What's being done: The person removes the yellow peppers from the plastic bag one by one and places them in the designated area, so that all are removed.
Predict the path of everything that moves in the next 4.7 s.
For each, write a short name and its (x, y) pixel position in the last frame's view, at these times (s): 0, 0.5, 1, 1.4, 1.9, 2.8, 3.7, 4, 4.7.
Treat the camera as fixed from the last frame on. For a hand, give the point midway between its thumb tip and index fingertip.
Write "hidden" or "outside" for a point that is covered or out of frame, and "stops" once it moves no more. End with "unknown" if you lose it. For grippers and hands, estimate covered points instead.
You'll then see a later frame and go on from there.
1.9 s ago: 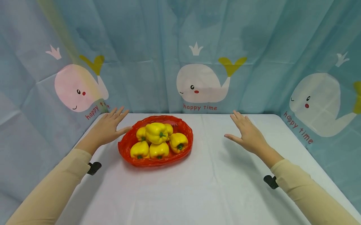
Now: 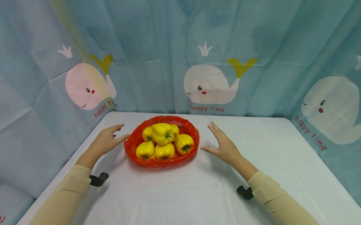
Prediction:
yellow bell pepper: (162, 134) (162, 134) (162, 134) (162, 134) (162, 134) (162, 134) (162, 133) (165, 131) (189, 126)
left hand: (122, 131) (123, 137) (124, 140) stops

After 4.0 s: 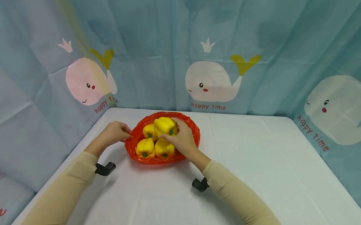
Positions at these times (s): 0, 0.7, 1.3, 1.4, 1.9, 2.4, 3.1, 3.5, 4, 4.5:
yellow bell pepper: (165, 128) (190, 124) (210, 123) (212, 123) (221, 123) (229, 124) (229, 128) (228, 129) stops
right hand: (161, 126) (186, 123) (207, 122) (209, 122) (219, 122) (226, 123) (227, 125) (226, 126) stops

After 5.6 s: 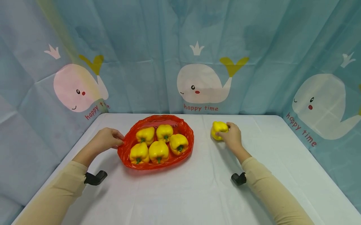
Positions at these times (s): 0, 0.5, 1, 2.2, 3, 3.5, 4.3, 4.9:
yellow bell pepper: (179, 144) (179, 144) (179, 144) (179, 144) (179, 144) (179, 144) (178, 140) (192, 132)
right hand: (220, 128) (214, 125) (198, 129) (175, 134) (174, 140) (173, 141) (174, 137) (190, 128)

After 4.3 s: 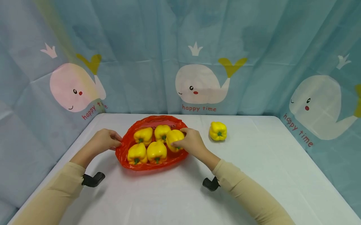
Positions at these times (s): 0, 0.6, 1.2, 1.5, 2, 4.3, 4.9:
yellow bell pepper: (176, 141) (191, 132) (208, 129) (217, 129) (230, 127) (241, 132) (241, 132)
right hand: (172, 137) (188, 128) (205, 126) (215, 126) (230, 124) (241, 128) (241, 127)

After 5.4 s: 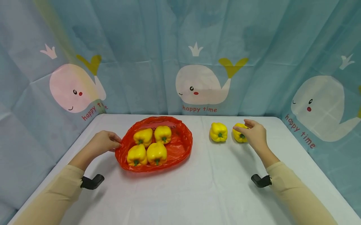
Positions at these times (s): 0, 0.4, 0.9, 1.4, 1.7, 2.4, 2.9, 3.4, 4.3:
yellow bell pepper: (157, 154) (157, 154) (157, 154) (157, 154) (157, 154) (157, 154) (157, 154) (157, 154) (169, 143)
right hand: (237, 123) (218, 128) (197, 132) (178, 140) (169, 144) (159, 147) (156, 148) (154, 151) (167, 139)

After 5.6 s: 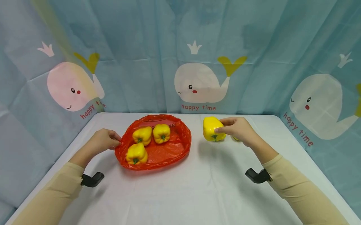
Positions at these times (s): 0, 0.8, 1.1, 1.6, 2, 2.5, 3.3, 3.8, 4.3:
yellow bell pepper: (214, 129) (239, 127) (245, 125) (255, 124) (262, 124) (265, 127) (263, 131) stops
right hand: (214, 126) (240, 122) (247, 121) (259, 120) (266, 120) (268, 122) (266, 127) (266, 126) (267, 115)

